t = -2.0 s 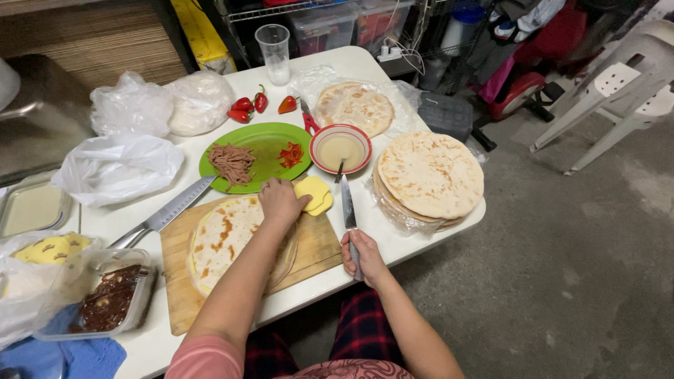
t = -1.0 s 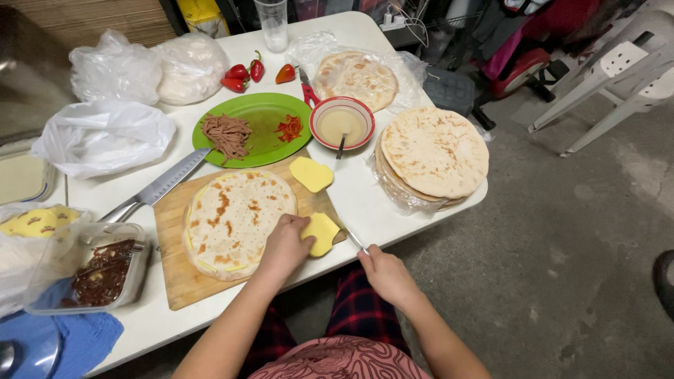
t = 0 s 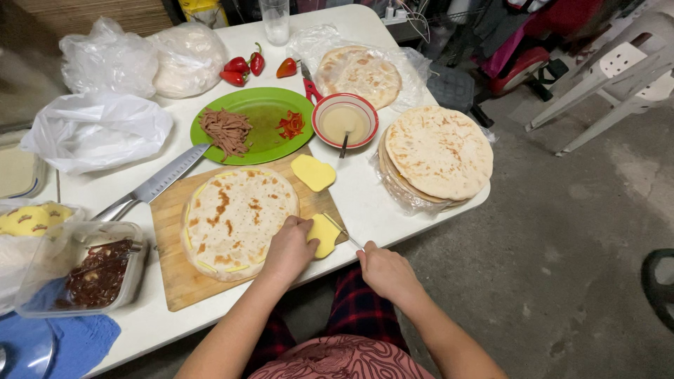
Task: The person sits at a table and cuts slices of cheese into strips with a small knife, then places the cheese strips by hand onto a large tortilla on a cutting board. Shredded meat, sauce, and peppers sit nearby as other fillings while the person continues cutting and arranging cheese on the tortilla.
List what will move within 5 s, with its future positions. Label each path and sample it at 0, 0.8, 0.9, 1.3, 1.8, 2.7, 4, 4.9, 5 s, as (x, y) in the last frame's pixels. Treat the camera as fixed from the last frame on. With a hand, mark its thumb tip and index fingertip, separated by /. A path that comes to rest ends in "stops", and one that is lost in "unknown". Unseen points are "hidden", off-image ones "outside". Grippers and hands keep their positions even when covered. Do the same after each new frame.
small kitchen knife: (355, 242) (381, 239) (377, 241) (326, 269) (300, 265) (295, 266) (367, 248) (340, 246) (327, 252)
yellow cheese slice: (321, 235) (317, 173) stops
thin cheese strip: (333, 222) hidden hidden hidden (257, 244) (265, 240) hidden (266, 205) (273, 211)
left hand: (315, 242)/(309, 221) (314, 168)/(316, 149) (310, 167)/(316, 145) (288, 238)/(298, 224) (247, 247)/(255, 233) (258, 244)/(262, 231) (277, 191)/(287, 186) (260, 200)/(268, 194) (267, 211)/(275, 201)
right hand: (361, 253)/(372, 259) (385, 249)/(383, 261) (383, 251)/(380, 265) (335, 272)/(331, 291) (304, 276)/(313, 287) (295, 275)/(310, 277) (372, 252)/(363, 267) (347, 258)/(342, 272) (330, 261)/(334, 269)

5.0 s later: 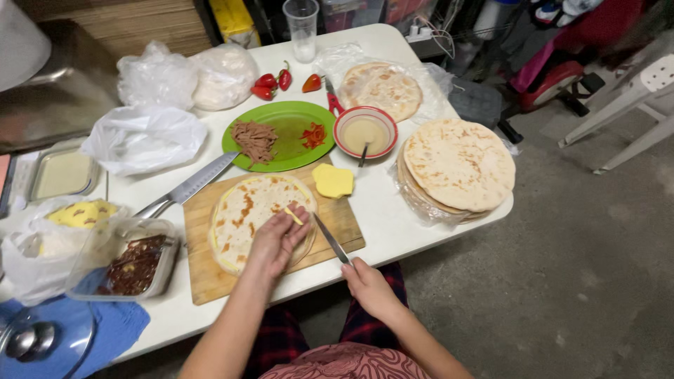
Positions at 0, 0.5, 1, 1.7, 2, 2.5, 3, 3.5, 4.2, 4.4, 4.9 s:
small kitchen knife: (342, 257) (331, 251) (330, 249) (331, 260) (347, 250) (368, 246) (363, 250) (312, 256) (311, 262) (309, 261) (325, 236)
thin cheese strip: (293, 216) (303, 220) (304, 220) (304, 228) (306, 220) (303, 203) (289, 205) (282, 226) (280, 229) (280, 229) (258, 209)
left hand: (287, 215)/(295, 206) (299, 220)/(305, 209) (300, 220)/(307, 210) (299, 223)/(305, 218) (303, 214)/(306, 212) (314, 201)/(310, 206) (292, 199)/(295, 202) (278, 228)/(285, 217) (278, 235)/(283, 221) (278, 235)/(284, 223) (264, 216)/(267, 207)
right hand: (346, 266)/(349, 274) (328, 259)/(341, 264) (329, 257)/(342, 262) (337, 263)/(333, 279) (351, 255)/(346, 268) (371, 249)/(365, 263) (366, 254)/(361, 269) (313, 267)/(326, 270) (310, 272)/(323, 275) (310, 270)/(322, 274) (328, 246)/(335, 248)

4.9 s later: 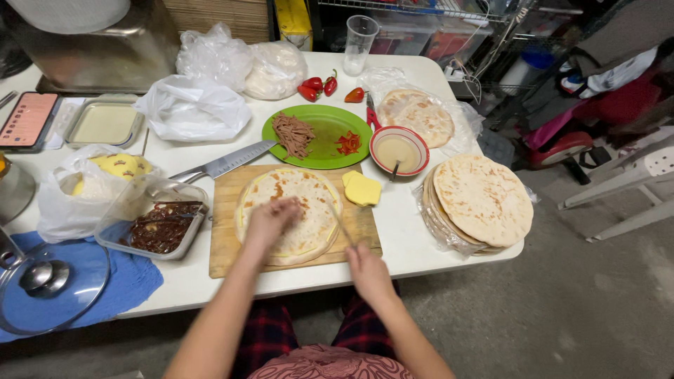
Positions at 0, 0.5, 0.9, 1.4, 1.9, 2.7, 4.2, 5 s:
small kitchen knife: (348, 238) (365, 231) (366, 231) (312, 263) (377, 223) (405, 229) (375, 251) (372, 249)
yellow cheese slice: (363, 191) (363, 191) (363, 191) (363, 191) (363, 191) (365, 190) (335, 224) (339, 226)
thin cheese strip: (292, 198) (276, 174) (274, 170) (281, 232) hidden hidden hidden hidden
left hand: (296, 206)/(299, 198) (276, 171)/(280, 170) (276, 168)/(278, 160) (276, 226)/(283, 219) (262, 184)/(260, 178) (359, 190)/(353, 182) (335, 233)/(346, 206) (339, 237)/(351, 208)
right hand: (349, 249)/(354, 252) (367, 237)/(360, 250) (366, 238)/(360, 252) (318, 265)/(315, 283) (378, 227)/(371, 240) (407, 233)/(394, 239) (376, 259)/(383, 267) (372, 259)/(380, 266)

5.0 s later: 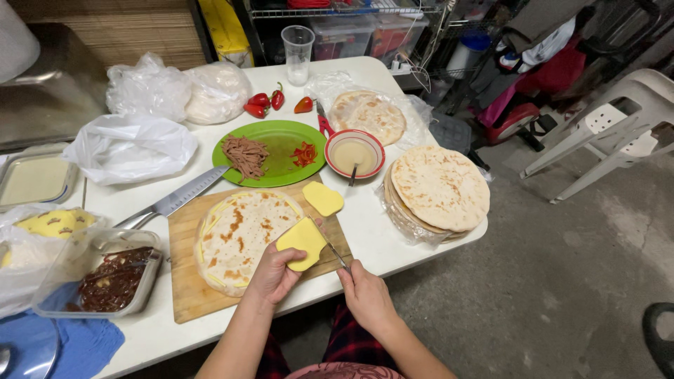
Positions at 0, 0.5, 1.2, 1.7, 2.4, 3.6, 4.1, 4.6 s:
small kitchen knife: (340, 260) (340, 261) (342, 262) (345, 258) (377, 272) (323, 321) (326, 320) (328, 307)
yellow cheese slice: (301, 243) (302, 244) (305, 246) (311, 243) (328, 199) stops
thin cheese strip: hidden (321, 231) (324, 232) (330, 231) (364, 241) (287, 296) (301, 289) (304, 283)
left hand: (303, 255)/(311, 222) (304, 256)/(312, 223) (307, 258)/(316, 225) (313, 250)/(321, 225) (327, 191)/(318, 164) (277, 298)/(286, 285) (297, 291)/(302, 277) (302, 288)/(307, 274)
right hand: (341, 270)/(351, 275) (341, 272)/(351, 276) (343, 273)/(353, 279) (348, 269)/(356, 273) (380, 286)/(381, 293) (320, 335)/(330, 336) (326, 332)/(336, 332) (329, 319)/(341, 320)

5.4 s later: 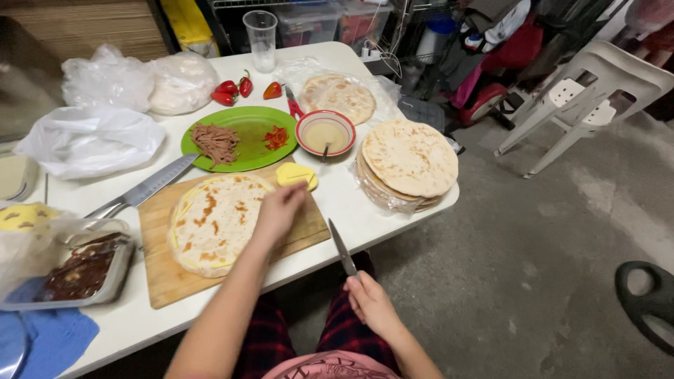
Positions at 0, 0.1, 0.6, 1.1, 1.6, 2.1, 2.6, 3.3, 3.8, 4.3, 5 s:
small kitchen knife: (349, 264) (334, 273) (290, 293) (257, 282) (261, 284) (286, 268) (274, 291) (302, 274) (304, 273) (270, 271) (271, 271)
thin cheese strip: hidden hidden hidden (226, 262) (233, 264) (259, 251) (249, 277) (179, 220) (209, 234) (243, 250) (245, 249)
left hand: (302, 194)/(304, 184) (293, 224)/(302, 214) (256, 264)/(262, 254) (216, 267)/(220, 253) (227, 267)/(229, 253) (255, 254)/(258, 244) (239, 268)/(242, 260) (181, 225)/(176, 220) (202, 227)/(202, 230) (233, 251)/(238, 238) (237, 250)/(242, 237)
right hand: (352, 280)/(348, 292) (337, 281)/(333, 294) (299, 296)/(297, 316) (260, 294)/(272, 291) (263, 296)/(277, 292) (290, 279)/(302, 278) (281, 293)/(280, 311) (308, 278)/(306, 294) (308, 278)/(306, 294) (269, 282)/(282, 282) (271, 280)/(284, 281)

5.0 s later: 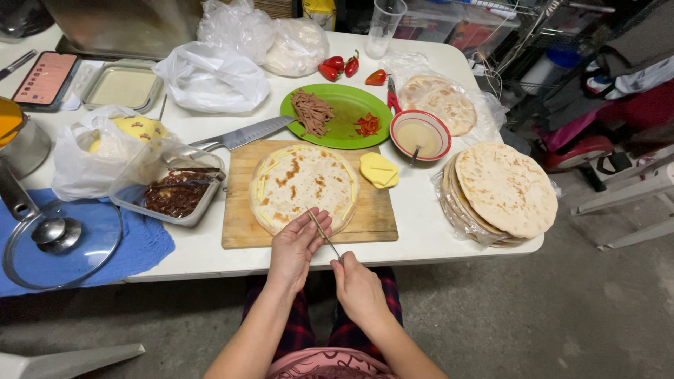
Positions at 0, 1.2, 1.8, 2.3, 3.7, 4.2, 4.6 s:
small kitchen knife: (336, 253) (364, 249) (340, 249) (345, 234) (425, 246) (391, 246) (354, 246)
thin cheese strip: (317, 223) (290, 208) (320, 225) (324, 209) (286, 217) stops
thin cheese strip: (381, 168) (381, 168) (381, 168) (381, 168) hidden (360, 195) (331, 211)
left hand: (312, 222)/(318, 211) (276, 210)/(293, 206) (310, 210)/(318, 206) (317, 197)/(322, 193) (387, 166)/(384, 162) (359, 195)/(359, 183) (329, 211)/(332, 202)
right hand: (334, 261)/(344, 267) (363, 260)/(370, 266) (347, 255)/(341, 273) (352, 239)/(345, 256) (427, 253)/(417, 262) (390, 257)/(385, 269) (350, 253)/(359, 258)

